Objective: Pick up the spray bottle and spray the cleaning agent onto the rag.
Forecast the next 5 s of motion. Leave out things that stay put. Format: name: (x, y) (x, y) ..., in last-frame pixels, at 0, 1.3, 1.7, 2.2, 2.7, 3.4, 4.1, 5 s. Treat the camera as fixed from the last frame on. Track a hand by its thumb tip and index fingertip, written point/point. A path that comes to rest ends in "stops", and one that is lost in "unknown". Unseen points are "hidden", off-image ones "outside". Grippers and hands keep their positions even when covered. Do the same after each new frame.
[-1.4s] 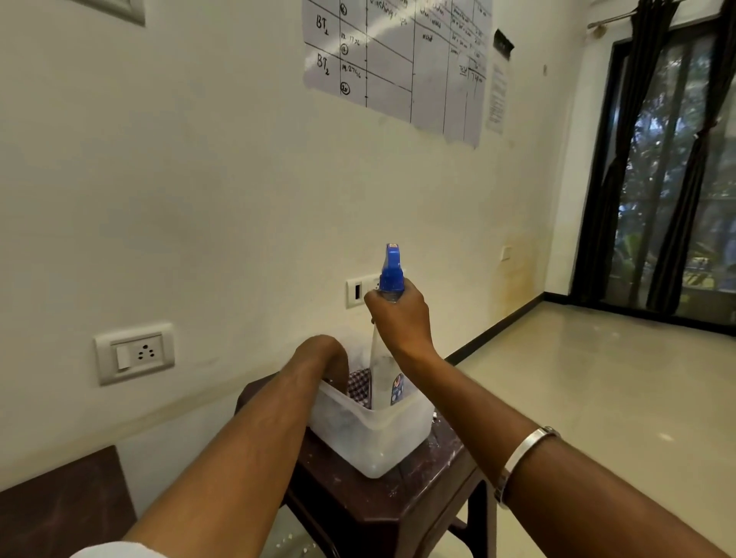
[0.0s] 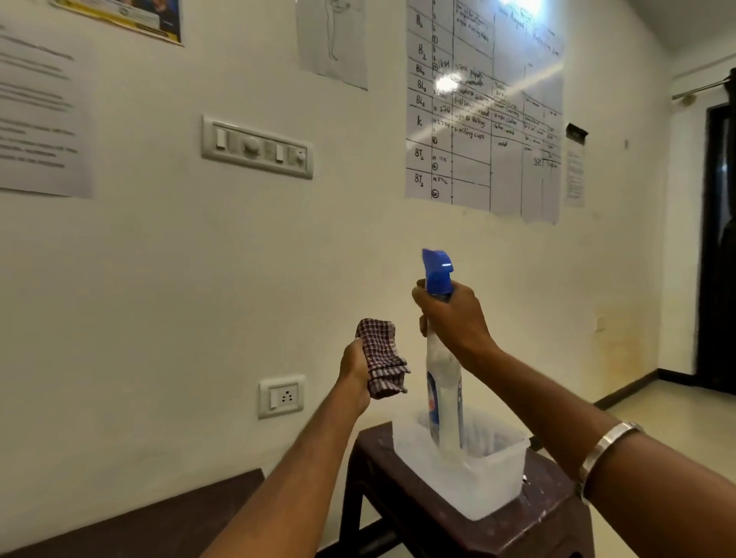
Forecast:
clear spray bottle with blue nozzle: (443, 359) (379, 493) (393, 498) (390, 509) (381, 534) (394, 548) (408, 487) (470, 354)
checkered rag: (382, 358) (333, 380) (330, 381) (328, 381) (327, 377) (324, 380) (347, 373) (428, 348)
left hand: (360, 342)/(384, 341) (317, 365)/(342, 370) (309, 366)/(334, 370) (309, 366)/(334, 369) (307, 364)/(335, 368) (304, 365)/(329, 368) (327, 354)/(353, 361) (418, 332)/(413, 330)
right hand: (414, 289)/(419, 295) (340, 405)/(344, 415) (350, 410)/(357, 419) (349, 418)/(355, 428) (333, 447)/(341, 455) (348, 459)/(354, 470) (367, 396)/(369, 402) (453, 286)/(461, 293)

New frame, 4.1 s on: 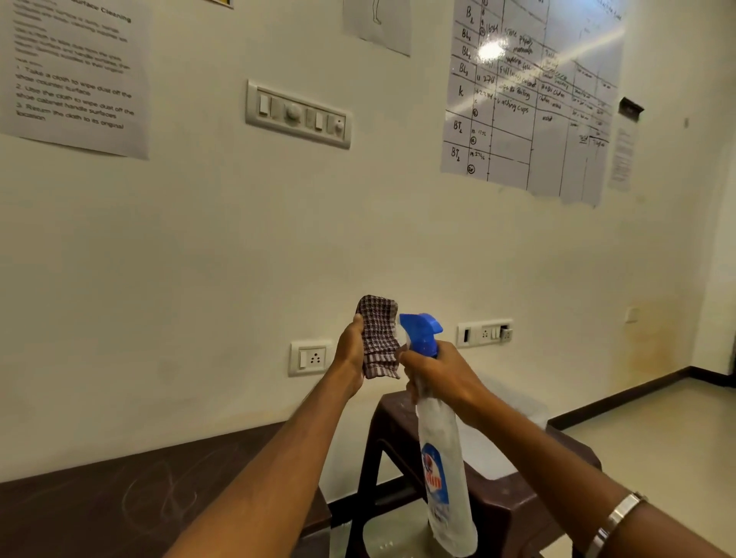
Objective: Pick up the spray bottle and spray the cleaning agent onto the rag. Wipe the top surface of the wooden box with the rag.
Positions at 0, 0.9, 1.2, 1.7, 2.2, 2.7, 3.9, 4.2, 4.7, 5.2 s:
clear spray bottle with blue nozzle: (438, 435) (503, 323) (503, 365) (508, 376) (508, 376) (508, 376) hidden hidden hidden hidden
checkered rag: (379, 336) (457, 319) (450, 340) (437, 344) (422, 342) (366, 363) (278, 413) (275, 413) (264, 421) (269, 423)
left hand: (360, 317)/(384, 326) (448, 304)/(442, 302) (442, 326)/(440, 328) (432, 331)/(429, 334) (418, 327)/(414, 327) (361, 351)/(367, 348) (173, 524)/(160, 488) (176, 528)/(164, 493) stops
right hand: (399, 356)/(401, 362) (487, 260)/(495, 268) (487, 308)/(494, 317) (482, 327)/(522, 325) (451, 322)/(457, 319) (372, 342)/(358, 344) (278, 418)/(288, 411) (280, 419)/(286, 408) (261, 424)/(271, 411) (269, 424)/(275, 412)

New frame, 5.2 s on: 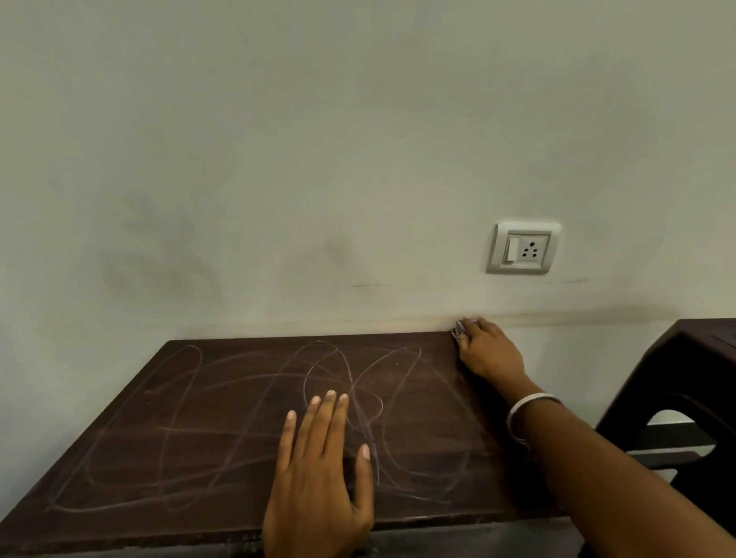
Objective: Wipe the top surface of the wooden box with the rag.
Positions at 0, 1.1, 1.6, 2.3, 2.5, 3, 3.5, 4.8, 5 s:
checkered rag: (459, 331) (461, 346) (434, 358) (462, 371) (490, 373) (475, 380) (455, 391) (524, 423) (486, 427)
left hand: (368, 452)/(350, 403) (364, 450)/(344, 394) (366, 454)/(344, 398) (364, 452)/(341, 400) (365, 452)/(342, 401) (362, 452)/(340, 400) (364, 453)/(340, 401) (311, 460)/(295, 407) (310, 461)/(294, 408)
right hand: (461, 333)/(464, 318) (462, 350)/(465, 330) (436, 366)/(438, 341) (465, 378)/(467, 352) (491, 381)/(495, 356) (477, 389)/(479, 360) (451, 402)/(454, 371) (522, 436)/(526, 400) (482, 441)/(486, 402)

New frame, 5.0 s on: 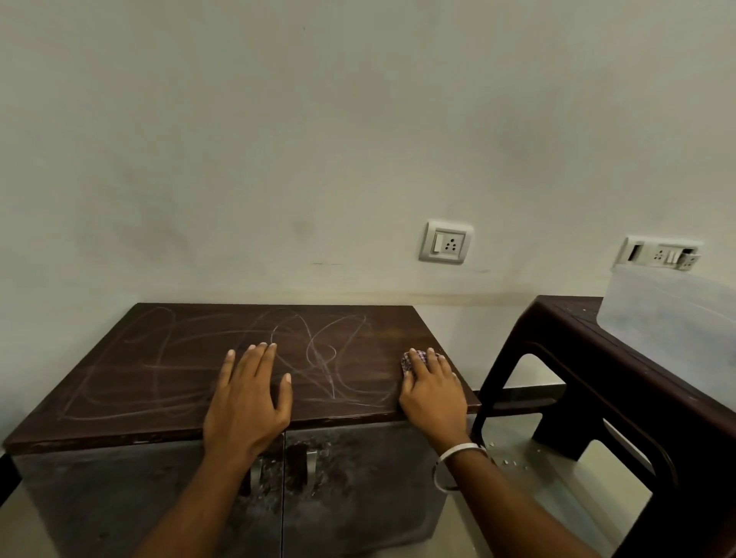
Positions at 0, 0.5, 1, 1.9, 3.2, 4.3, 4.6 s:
checkered rag: (411, 361) (354, 361) (389, 355) (374, 345) (330, 336) (365, 325) (345, 322)
right hand: (407, 369)/(412, 346) (349, 371)/(354, 346) (389, 362)/(393, 338) (371, 351)/(375, 329) (331, 340)/(335, 320) (366, 330)/(370, 312) (345, 326)/(349, 308)

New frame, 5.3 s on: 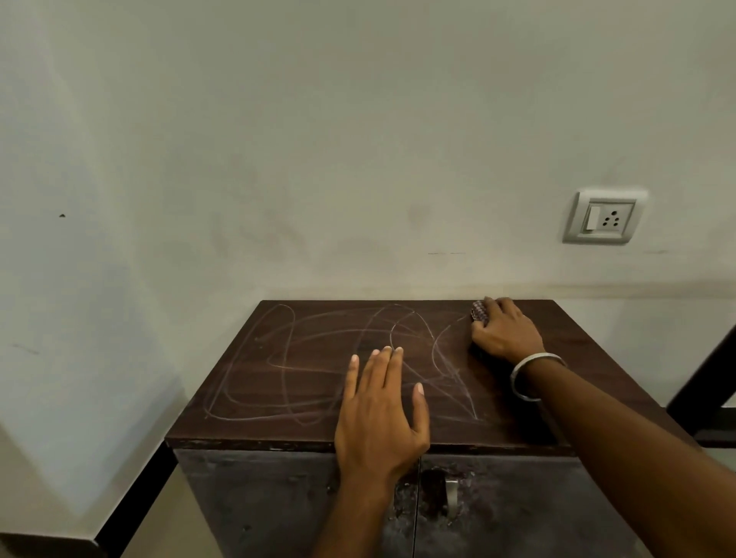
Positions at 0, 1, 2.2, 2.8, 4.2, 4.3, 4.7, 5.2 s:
checkered rag: (481, 312) (439, 302) (419, 311) (421, 315) (424, 322) (430, 323) (433, 320) (467, 319)
left hand: (421, 385)/(401, 346) (341, 371)/(332, 338) stops
right hand: (476, 321)/(484, 299) (437, 312)/(438, 293) (414, 321)/(417, 299) (416, 325)/(419, 303) (415, 333)/(419, 310) (426, 332)/(429, 309) (423, 332)/(426, 310) (454, 332)/(459, 309)

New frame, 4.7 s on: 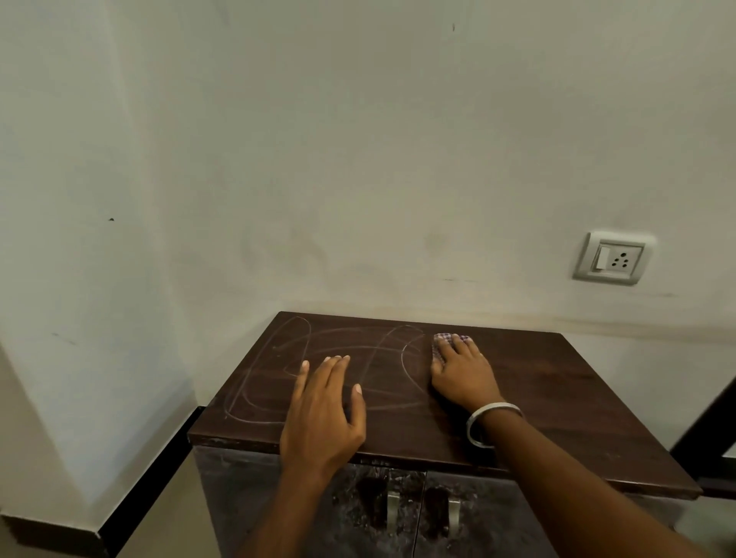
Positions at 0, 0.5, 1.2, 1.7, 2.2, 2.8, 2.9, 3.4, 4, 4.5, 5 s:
checkered rag: (444, 343) (477, 345) (463, 347) (471, 353) (443, 359) (434, 362) (450, 362) (435, 369) (446, 379) (508, 391) (422, 394)
left hand: (357, 385)/(347, 353) (359, 386)/(348, 355) (358, 387)/(349, 357) (357, 387)/(347, 357) (356, 387)/(346, 357) (354, 386)/(344, 355) (353, 385)/(343, 354) (353, 385)/(341, 354) (326, 384)/(314, 355) (321, 384)/(311, 354) (315, 385)/(308, 355)
right hand: (434, 354)/(438, 333) (463, 356)/(470, 335) (449, 360)/(454, 337) (461, 365)/(465, 342) (436, 372)/(439, 347) (425, 376)/(429, 349) (443, 376)/(447, 350) (424, 386)/(429, 357) (434, 398)/(440, 365) (497, 408)/(503, 375) (413, 413)/(421, 375)

